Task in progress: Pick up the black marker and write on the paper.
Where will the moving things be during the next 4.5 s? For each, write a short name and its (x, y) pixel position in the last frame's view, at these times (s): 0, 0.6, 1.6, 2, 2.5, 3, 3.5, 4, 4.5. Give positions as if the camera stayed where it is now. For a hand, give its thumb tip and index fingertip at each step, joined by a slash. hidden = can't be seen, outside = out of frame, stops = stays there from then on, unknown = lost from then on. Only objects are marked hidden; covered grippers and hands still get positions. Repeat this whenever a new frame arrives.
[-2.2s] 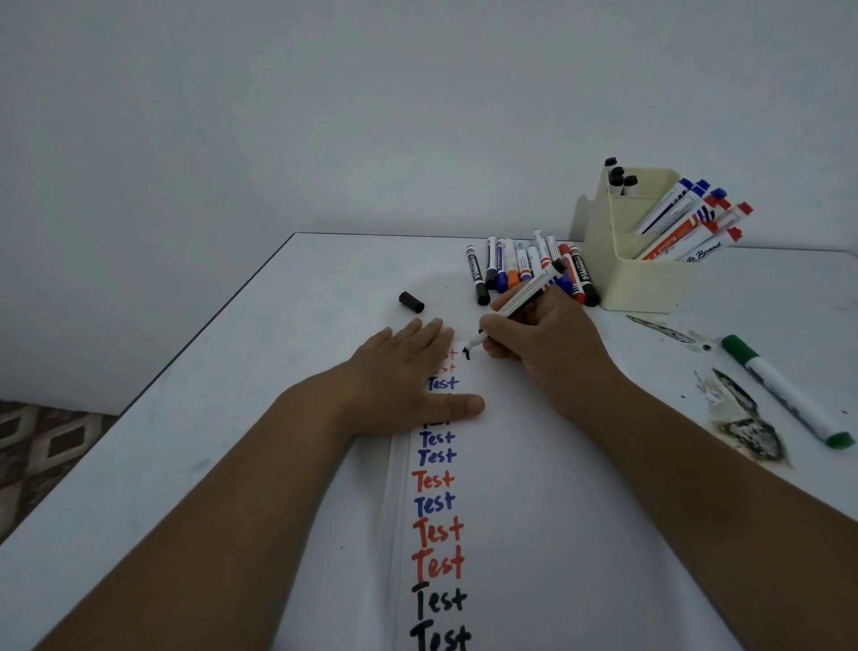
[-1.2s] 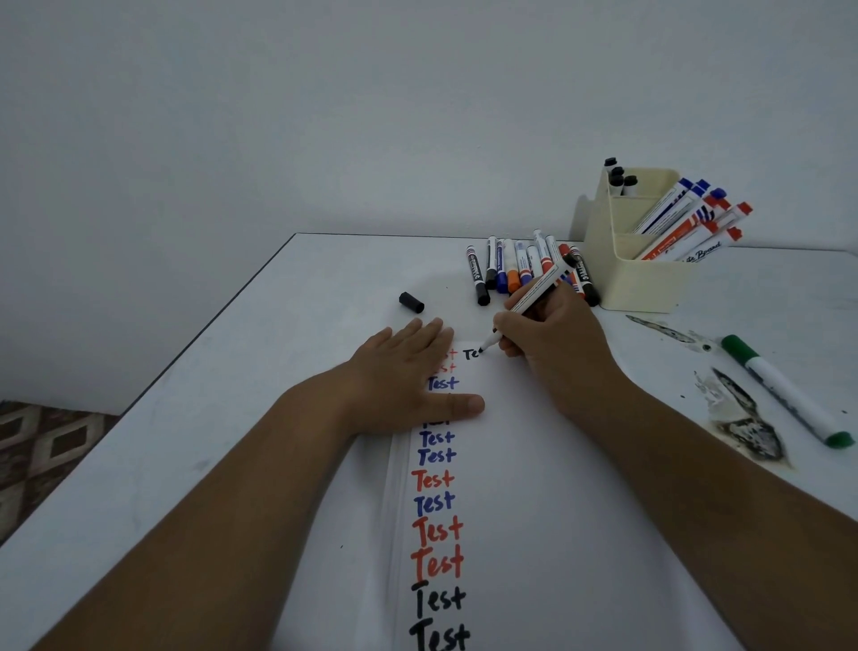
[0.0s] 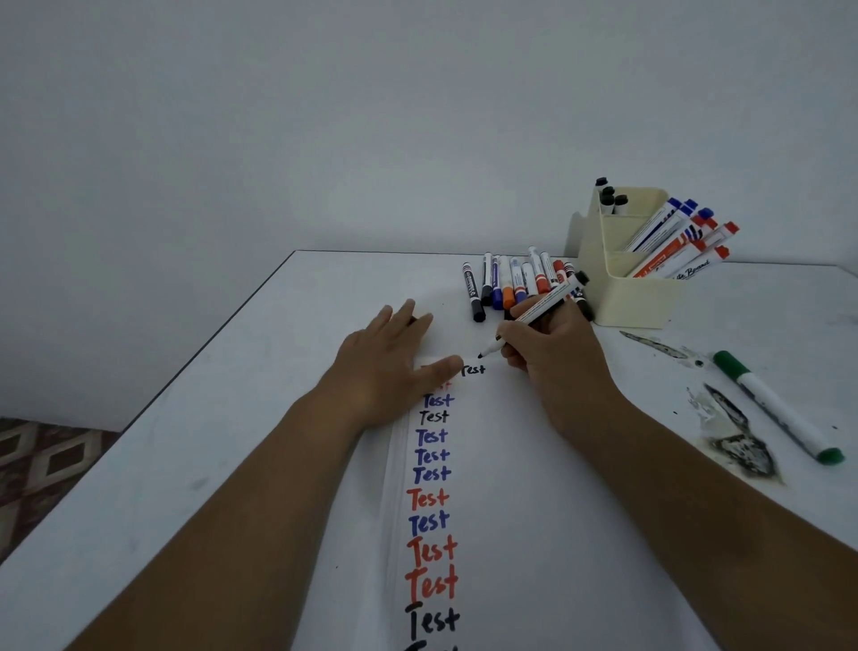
black marker: (535, 313) (534, 312) (521, 318) (505, 325) (523, 310) (615, 199) (655, 156) (644, 178) (633, 199)
black marker cap: (398, 334) (391, 344) (436, 335) (435, 339) (462, 316) (556, 245) hidden hidden hidden
left hand: (457, 360)/(428, 314) (374, 356)/(400, 324) (431, 341)/(447, 325) (430, 337)/(446, 341) (457, 361)/(441, 310) (448, 353)/(436, 337) (447, 352)/(435, 338) (447, 353)/(435, 336) (448, 356)/(428, 335)
right hand: (503, 324)/(509, 312) (499, 324)/(506, 312) (495, 322)/(496, 315) (475, 333)/(480, 318) (497, 314)/(503, 300) (622, 197)/(676, 134) (671, 146)/(675, 111) (570, 196)/(558, 168) (491, 300)/(455, 311)

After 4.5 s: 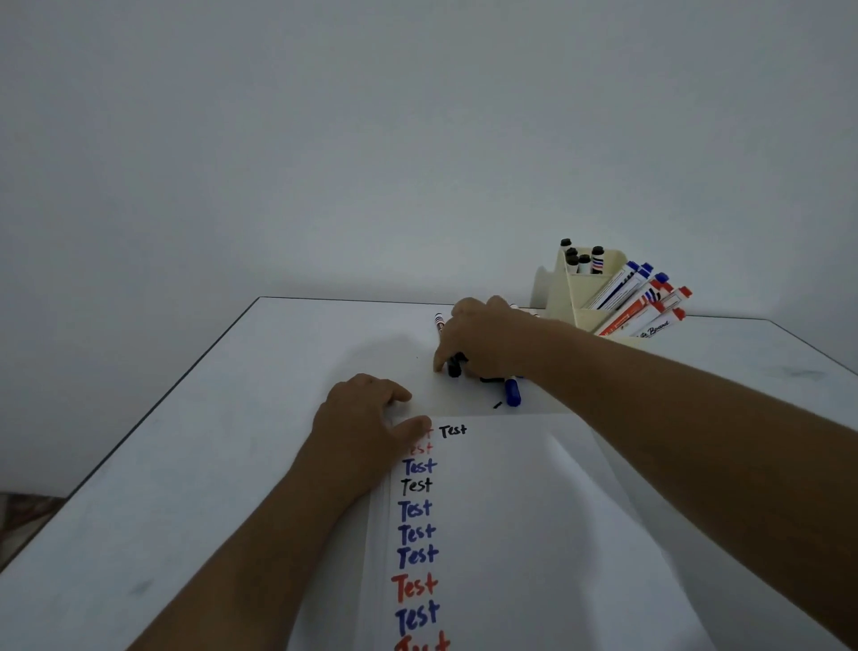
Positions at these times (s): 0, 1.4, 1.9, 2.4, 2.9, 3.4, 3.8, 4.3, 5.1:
black marker: (446, 344) (492, 364) (478, 385) (494, 377) (524, 374) (531, 383) (515, 391) stops
black marker cap: hidden (464, 416) (409, 399) hidden hidden hidden (376, 401) stops
left hand: (428, 415)/(405, 391) (461, 423)/(429, 341) (432, 400)/(443, 390) (462, 394)/(458, 399) (408, 398)/(390, 357) (435, 413)/(438, 372) (436, 435)/(444, 398) (433, 434)/(443, 399) (428, 430)/(443, 401)
right hand: (467, 354)/(432, 364) (463, 394)/(480, 363) (475, 397)/(493, 372) (492, 375)/(483, 364) (527, 342)/(506, 359) (478, 398)/(483, 390) (461, 415)/(472, 409) (461, 415)/(472, 414) (465, 416)/(474, 415)

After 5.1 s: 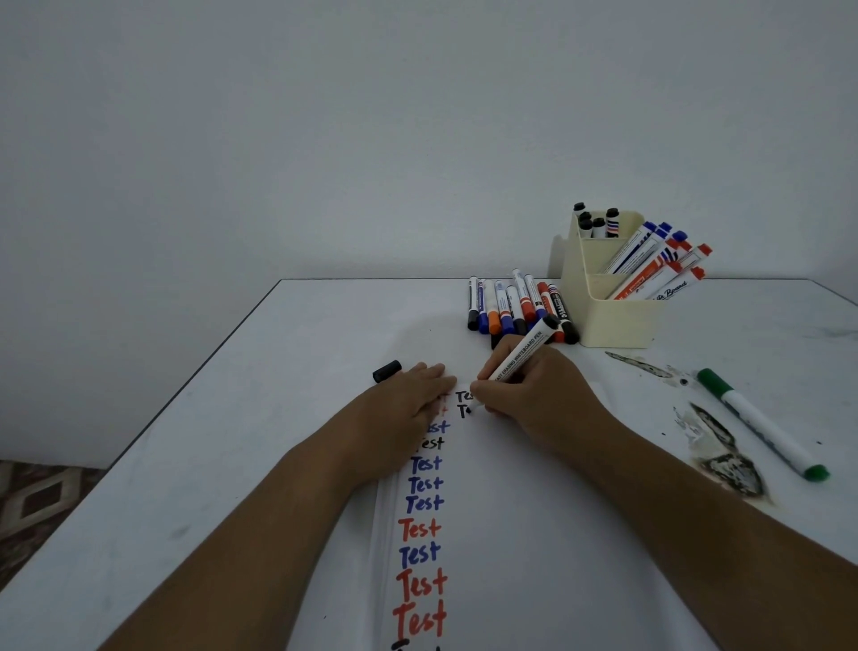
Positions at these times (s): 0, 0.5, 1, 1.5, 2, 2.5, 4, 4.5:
black marker: (517, 357) (520, 356) (522, 353) (531, 352) (529, 352) (518, 351) (502, 358) (581, 270)
black marker cap: (386, 370) (386, 370) (386, 370) (380, 373) (374, 376) (368, 379) hidden (525, 312)
left hand: (437, 397)/(453, 369) (438, 396)/(454, 370) (436, 396)/(454, 368) (394, 367)/(391, 353) (375, 397)/(372, 374) (371, 393)/(387, 357) (433, 364)/(444, 327) (449, 385)/(430, 351)
right hand: (472, 383)/(481, 381) (477, 380)/(486, 380) (482, 382)/(489, 380) (484, 371)/(489, 362) (492, 368)/(491, 356) (486, 367)/(493, 344) (472, 367)/(478, 353) (568, 279)/(627, 208)

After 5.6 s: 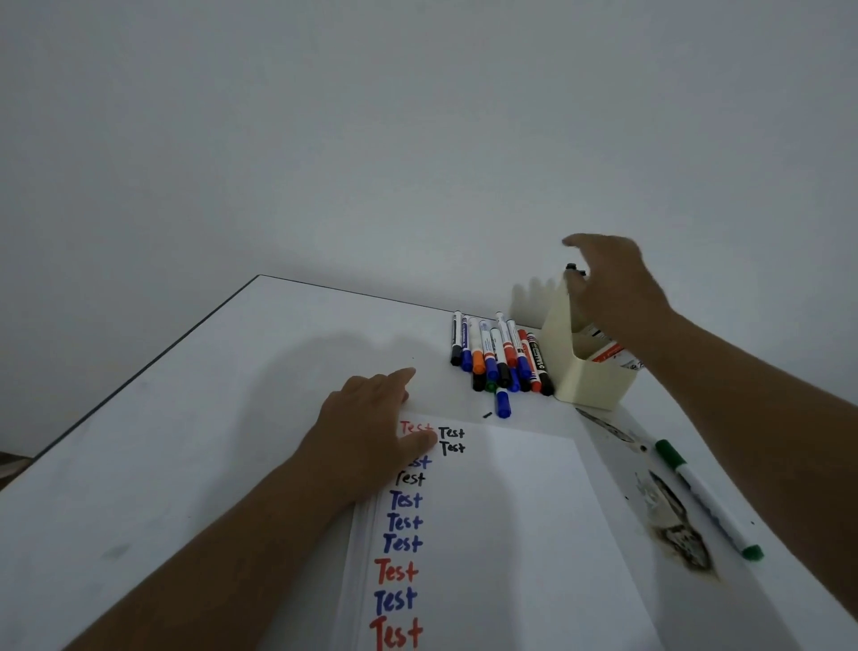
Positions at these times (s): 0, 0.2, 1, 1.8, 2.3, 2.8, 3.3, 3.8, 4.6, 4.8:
black marker: (456, 338) (456, 338) (452, 342) (452, 410) (520, 410) (496, 411) (516, 401) (520, 407) (511, 417) (512, 416)
black marker cap: hidden hidden hidden hidden (452, 411) hidden hidden hidden (368, 397) (368, 397)
left hand: (438, 425)/(413, 361) (438, 424)/(413, 361) (424, 406)/(400, 345) (443, 416)/(446, 380) (471, 433)/(468, 395) (464, 425)/(471, 414) (448, 409)/(417, 352) (428, 413)/(416, 368) (426, 433)/(441, 408) (425, 432)/(442, 407)
right hand: (570, 269)/(564, 241) (489, 341)/(474, 317) (450, 351)/(438, 355) (470, 436)/(468, 402) (481, 420)/(484, 398) (493, 425)/(495, 401) (503, 394)/(500, 401) (503, 401)/(497, 400) (464, 443)/(477, 434) (466, 438)/(480, 430)

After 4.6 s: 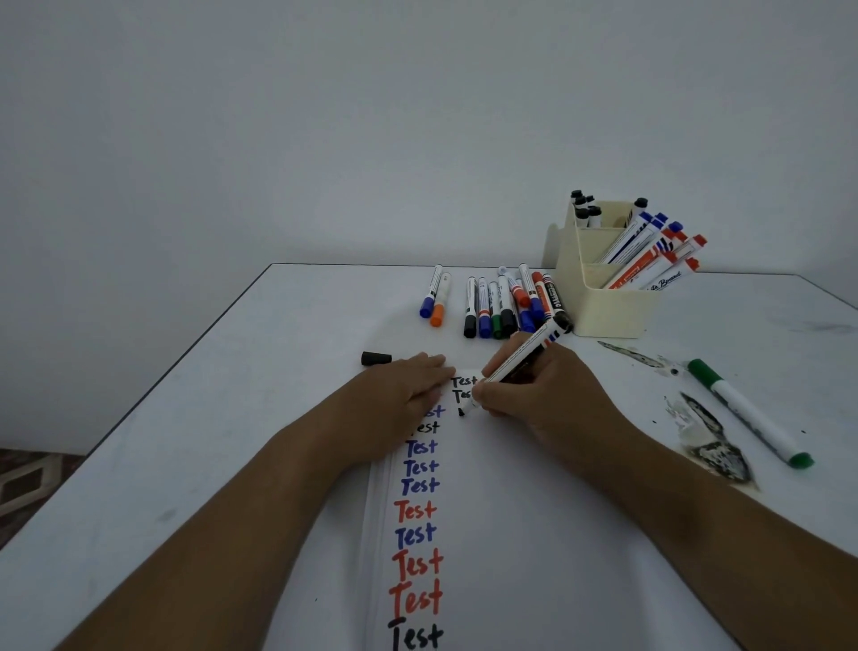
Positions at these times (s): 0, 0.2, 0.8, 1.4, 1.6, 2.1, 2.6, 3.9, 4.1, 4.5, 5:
black marker: (520, 357) (521, 356) (525, 356) (531, 353) (535, 351) (539, 348) (544, 350) (518, 339) (538, 330) (595, 261) (648, 151)
black marker cap: (377, 358) (377, 358) (377, 358) (377, 358) (377, 358) (379, 356) (382, 355) (451, 348) (473, 341) (541, 302) (623, 196)
left hand: (436, 385)/(452, 359) (436, 384)/(453, 358) (437, 383)/(452, 359) (436, 384)/(453, 358) (436, 384)/(453, 358) (416, 363)/(438, 335) (379, 354)/(390, 349) (461, 376)/(450, 329) (452, 390)/(423, 342) (452, 395)/(426, 359) (443, 380)/(424, 360)
right hand: (471, 388)/(484, 378) (473, 383)/(487, 373) (476, 379)/(491, 370) (482, 382)/(494, 374) (486, 378)/(497, 369) (491, 374)/(500, 363) (509, 357)/(508, 342) (517, 340)/(516, 319) (540, 326)/(547, 305) (586, 259)/(638, 205) (661, 132)/(669, 103)

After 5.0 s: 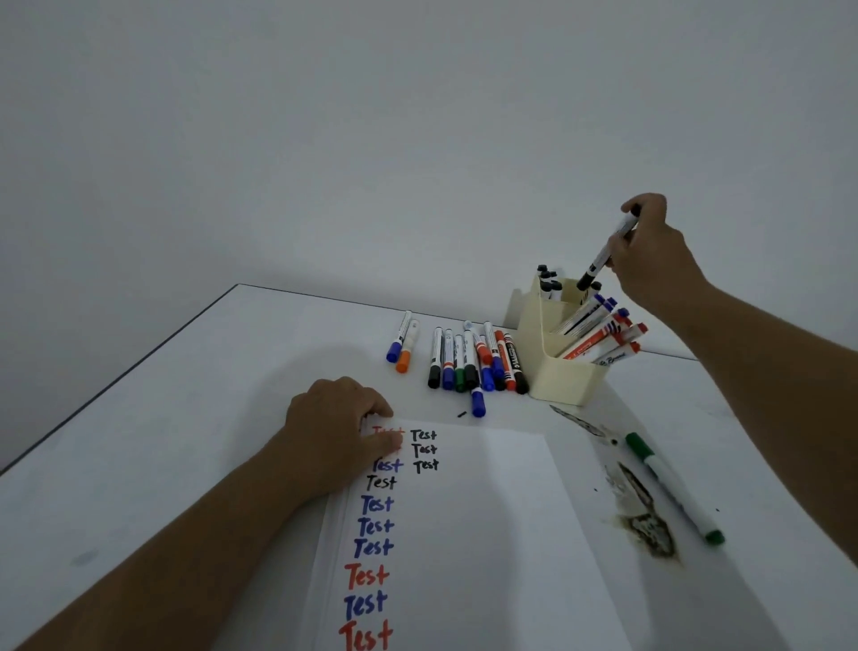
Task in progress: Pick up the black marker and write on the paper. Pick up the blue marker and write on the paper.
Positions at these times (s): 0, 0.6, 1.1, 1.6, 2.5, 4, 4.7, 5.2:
black marker: (609, 247) (597, 270) (589, 286) stops
blue marker: (399, 337) (399, 337) (399, 337) (399, 337) (391, 370) (497, 398) (476, 423) (469, 427)
left hand: (406, 430)/(388, 407) (405, 433)/(389, 409) (397, 428)/(389, 410) (426, 382)/(403, 340) (389, 373)/(402, 361) (386, 429)/(387, 404) stops
right hand: (621, 234)/(629, 212) (546, 298)/(545, 258) (451, 421)/(451, 390) (449, 423)/(446, 396) (457, 406)/(461, 376) (490, 398)/(491, 381) (421, 451)/(438, 448) (415, 455)/(433, 451)

